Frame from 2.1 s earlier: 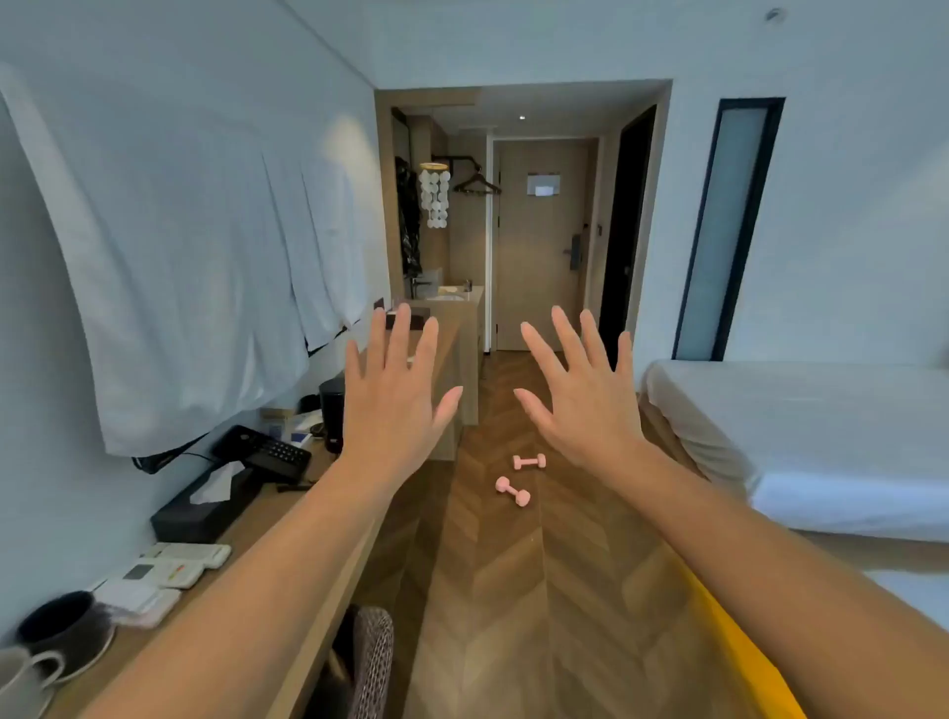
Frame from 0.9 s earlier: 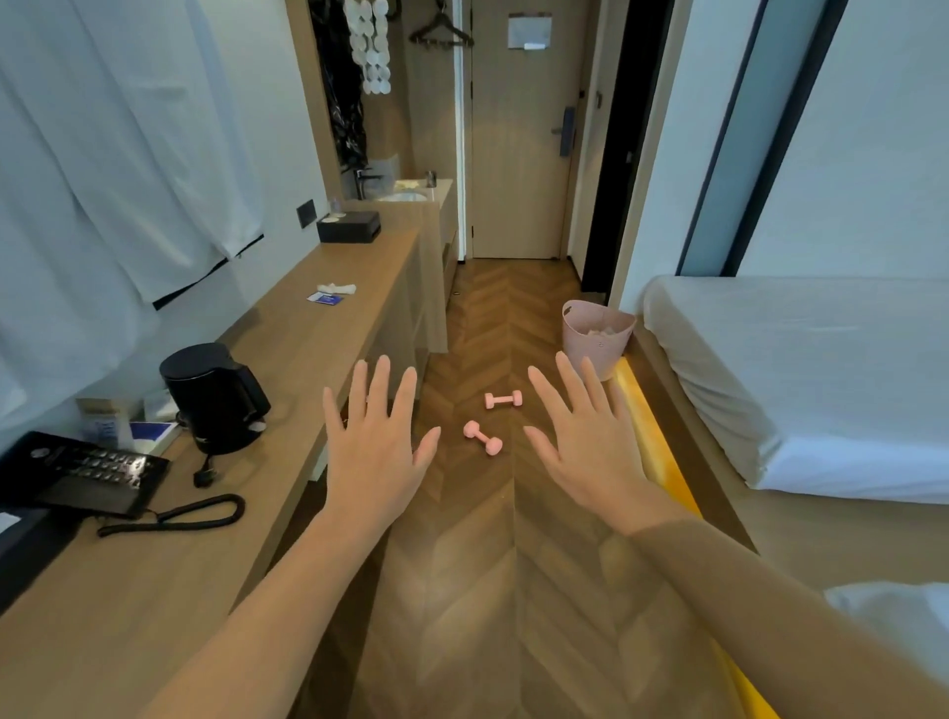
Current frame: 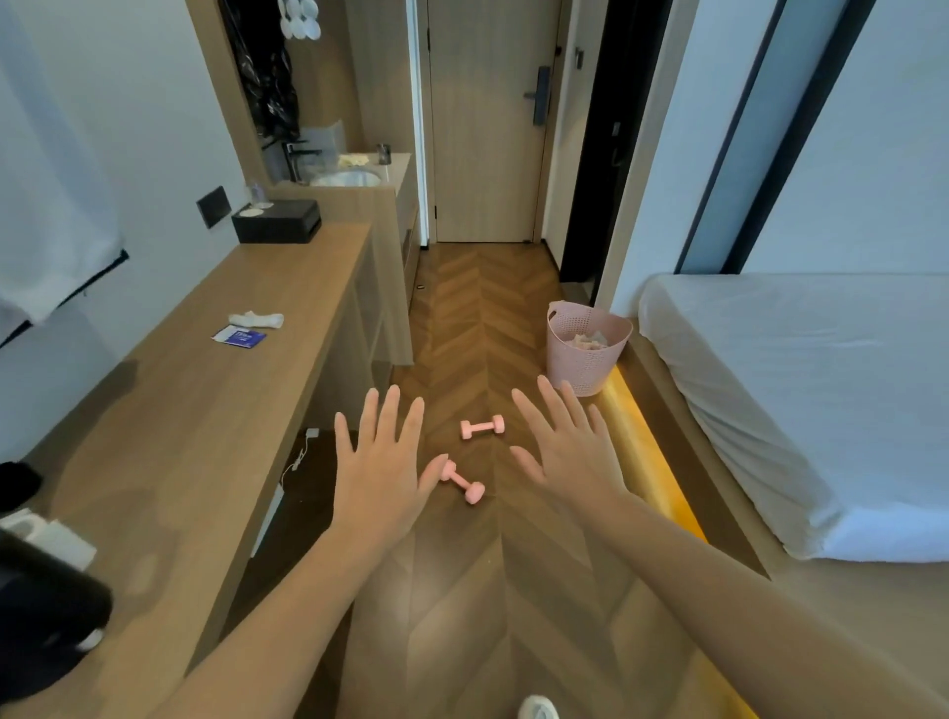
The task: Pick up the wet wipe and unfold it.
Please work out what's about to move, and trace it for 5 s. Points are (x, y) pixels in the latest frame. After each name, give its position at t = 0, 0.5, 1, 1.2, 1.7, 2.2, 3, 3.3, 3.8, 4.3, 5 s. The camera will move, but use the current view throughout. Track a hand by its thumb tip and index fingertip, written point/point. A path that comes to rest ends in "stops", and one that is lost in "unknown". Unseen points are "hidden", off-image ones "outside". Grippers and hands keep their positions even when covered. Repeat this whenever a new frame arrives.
white wet wipe: (257, 320) (257, 320) (257, 320) (257, 320) (257, 320) (257, 320) (271, 316) (302, 301) (353, 305) (357, 334) (446, 411)
left hand: (446, 456)/(415, 410) (462, 363)/(434, 338) (437, 295)/(415, 286) (427, 289)/(407, 278) (385, 282)/(362, 281) (312, 299)/(285, 299) (273, 330)/(271, 321) (294, 312)/(296, 302) (344, 310)/(345, 309) (347, 335)/(347, 337) (436, 419)/(427, 411)
right hand: (513, 443)/(519, 389) (528, 343)/(522, 313) (492, 295)/(486, 272) (479, 286)/(473, 266) (415, 263)/(400, 251) (326, 285)/(304, 277) (268, 306)/(265, 310) (306, 291)/(306, 289) (356, 296)/(355, 299) (362, 328)/(364, 326) (448, 410)/(448, 410)

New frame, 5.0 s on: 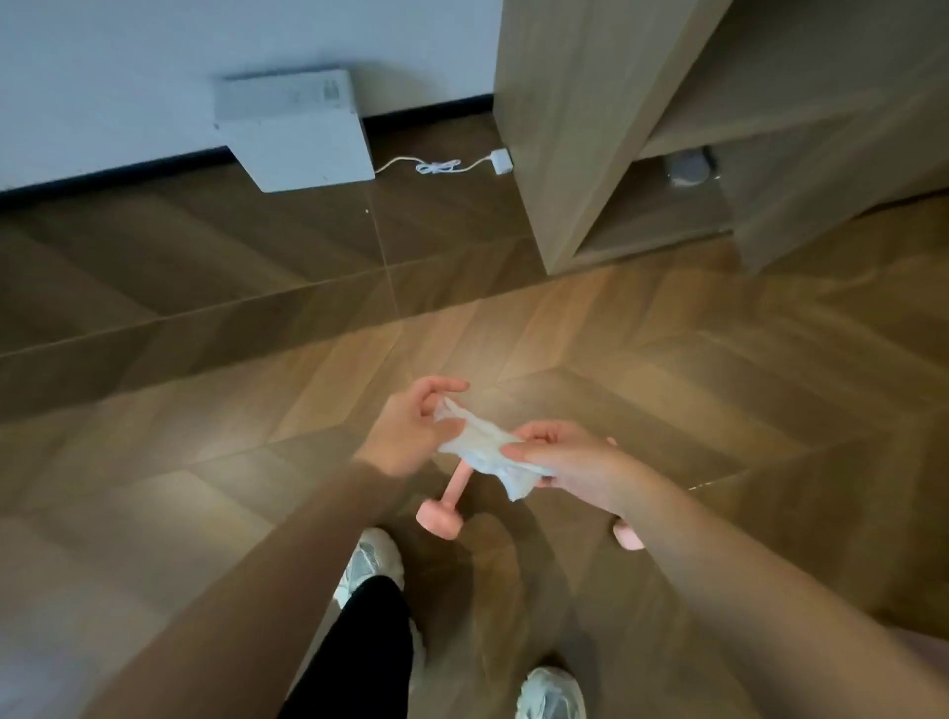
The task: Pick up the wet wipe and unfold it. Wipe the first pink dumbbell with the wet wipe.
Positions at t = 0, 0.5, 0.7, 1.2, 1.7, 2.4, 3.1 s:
white wet wipe: (489, 449) (496, 428) (495, 417) (495, 413) (495, 403) (510, 409) (530, 434)
left hand: (453, 426)/(465, 391) (464, 421)/(468, 412) (467, 414)/(472, 404) (459, 400)/(466, 390) (464, 403)/(472, 390) (476, 397)/(484, 375) (482, 467)/(476, 462)
right hand: (500, 451)/(504, 450) (517, 422)/(507, 419) (508, 413)/(500, 413) (508, 419)/(504, 417) (518, 413)/(508, 408) (525, 417)/(516, 404) (539, 433)/(537, 428)

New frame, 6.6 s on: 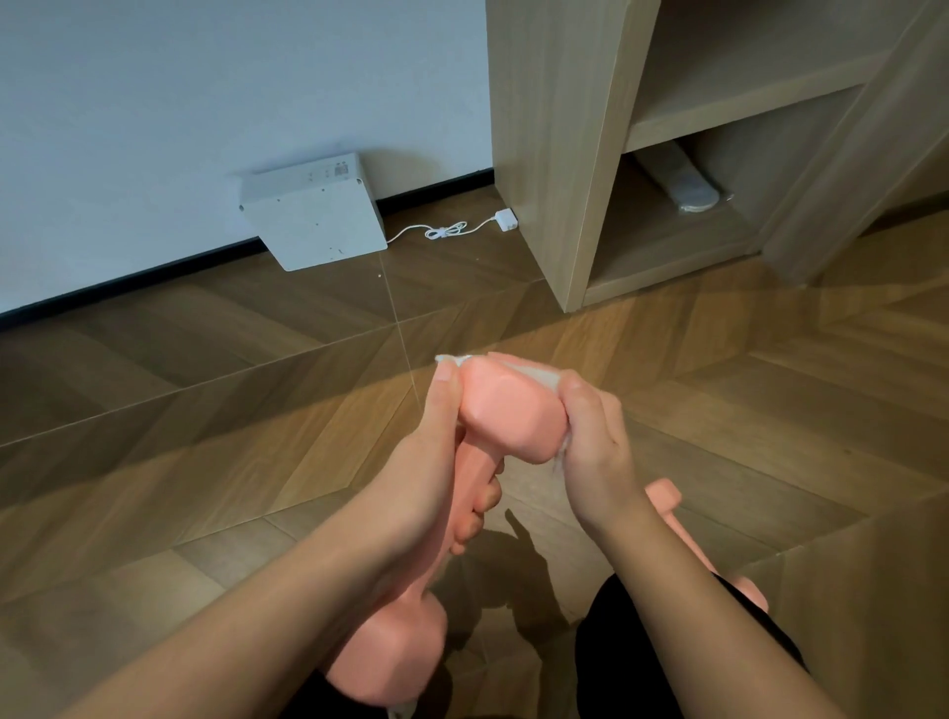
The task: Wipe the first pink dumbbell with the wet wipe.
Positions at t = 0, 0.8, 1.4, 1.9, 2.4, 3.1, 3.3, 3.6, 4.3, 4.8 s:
white wet wipe: hidden (551, 373) (538, 368) (542, 388) (546, 407) (528, 434) (532, 429) (529, 431) (517, 442) (508, 427)
pink dumbbell: hidden (451, 486) (451, 482) (434, 483) (443, 492) (451, 505) (461, 516) (454, 515) (437, 503) (421, 426)

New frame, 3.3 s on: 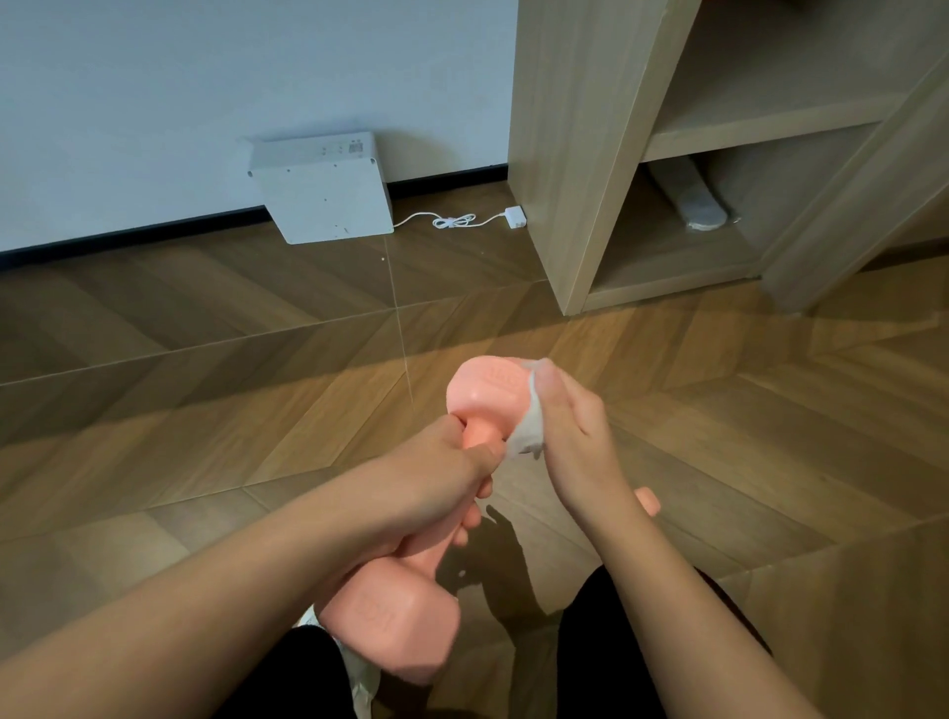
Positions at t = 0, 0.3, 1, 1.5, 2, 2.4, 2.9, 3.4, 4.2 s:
white wet wipe: (528, 421) (524, 423) (511, 433) (502, 418) (465, 366) (385, 386) (431, 366) (403, 385) (463, 401)
pink dumbbell: (448, 501) (441, 499) (424, 486) (416, 408) (349, 307) (270, 312) (294, 320) (296, 343) (316, 353)
left hand: (501, 442)/(495, 450) (493, 444)/(482, 449) (484, 448)/(466, 438) (473, 395)/(466, 386) (361, 227)/(357, 276) (262, 234)/(239, 279) (309, 252)/(283, 291) (306, 271)/(285, 305) (331, 284)/(307, 311)
right hand: (531, 361)/(490, 363) (534, 359)/(490, 389) (514, 377)/(482, 366) (496, 366)/(506, 356) (504, 303)/(448, 319) (419, 375)/(442, 331) (470, 377)/(446, 353) (441, 406)/(420, 358) (447, 406)/(438, 366)

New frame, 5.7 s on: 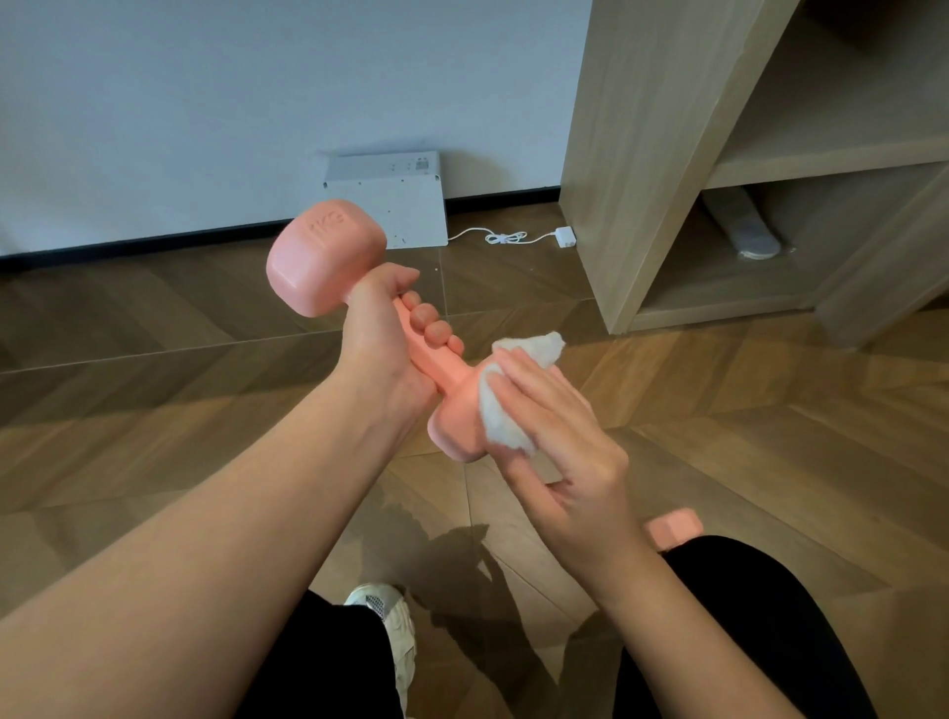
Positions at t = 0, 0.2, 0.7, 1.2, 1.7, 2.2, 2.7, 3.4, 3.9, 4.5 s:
white wet wipe: (509, 397) (522, 398) (516, 415) (491, 414) (481, 419) (477, 407) (479, 405) (524, 361) (541, 357) (561, 356)
pink dumbbell: (411, 341) (412, 339) (417, 333) (414, 339) (412, 333) (397, 325) (408, 324) (410, 314) (411, 312) (434, 324)
left hand: (424, 280)/(406, 304) (425, 276)/(406, 303) (427, 271)/(410, 299) (426, 270)/(428, 301) (423, 266)/(413, 298) (408, 260)/(400, 289) (421, 261)/(408, 287) (423, 253)/(407, 281) (423, 248)/(406, 277) (446, 261)/(427, 291)
right hand: (487, 433)/(497, 369) (478, 440)/(514, 353) (472, 447)/(519, 352) (448, 439)/(494, 353) (448, 440)/(487, 358) (484, 454)/(470, 374) (511, 426)/(484, 363) (532, 388)/(512, 330) (539, 387)/(504, 359) (469, 473)/(529, 367)

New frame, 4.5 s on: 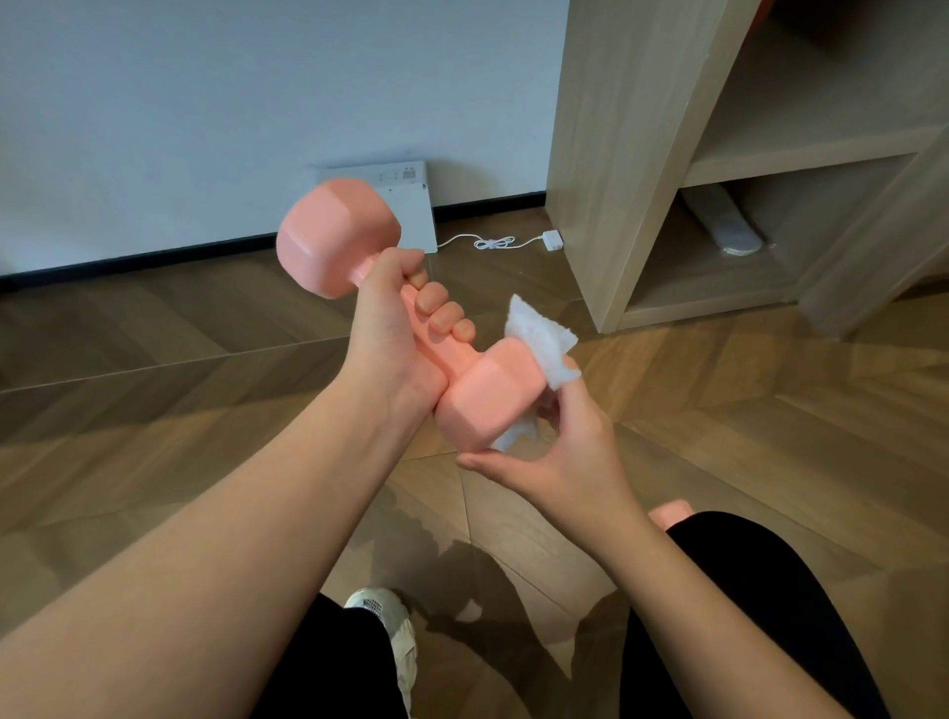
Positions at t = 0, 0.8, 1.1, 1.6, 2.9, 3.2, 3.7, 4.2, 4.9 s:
white wet wipe: (543, 345) (484, 409) (505, 386) (508, 367) (517, 387) (515, 381) (522, 374) (542, 349) (521, 374)
left hand: (430, 259)/(412, 287) (429, 265)/(421, 297) (426, 262)/(412, 294) (415, 269)/(396, 295) (434, 267)/(419, 297) (422, 260)/(408, 292) (425, 255)/(410, 283) (431, 238)/(427, 272) (416, 254)/(409, 287)
right hand: (457, 461)/(513, 359) (465, 438)/(488, 358) (473, 423)/(504, 342) (456, 447)/(500, 326) (490, 433)/(513, 350) (472, 443)/(509, 332) (475, 428)/(517, 329) (464, 427)/(523, 316) (469, 447)/(513, 327)

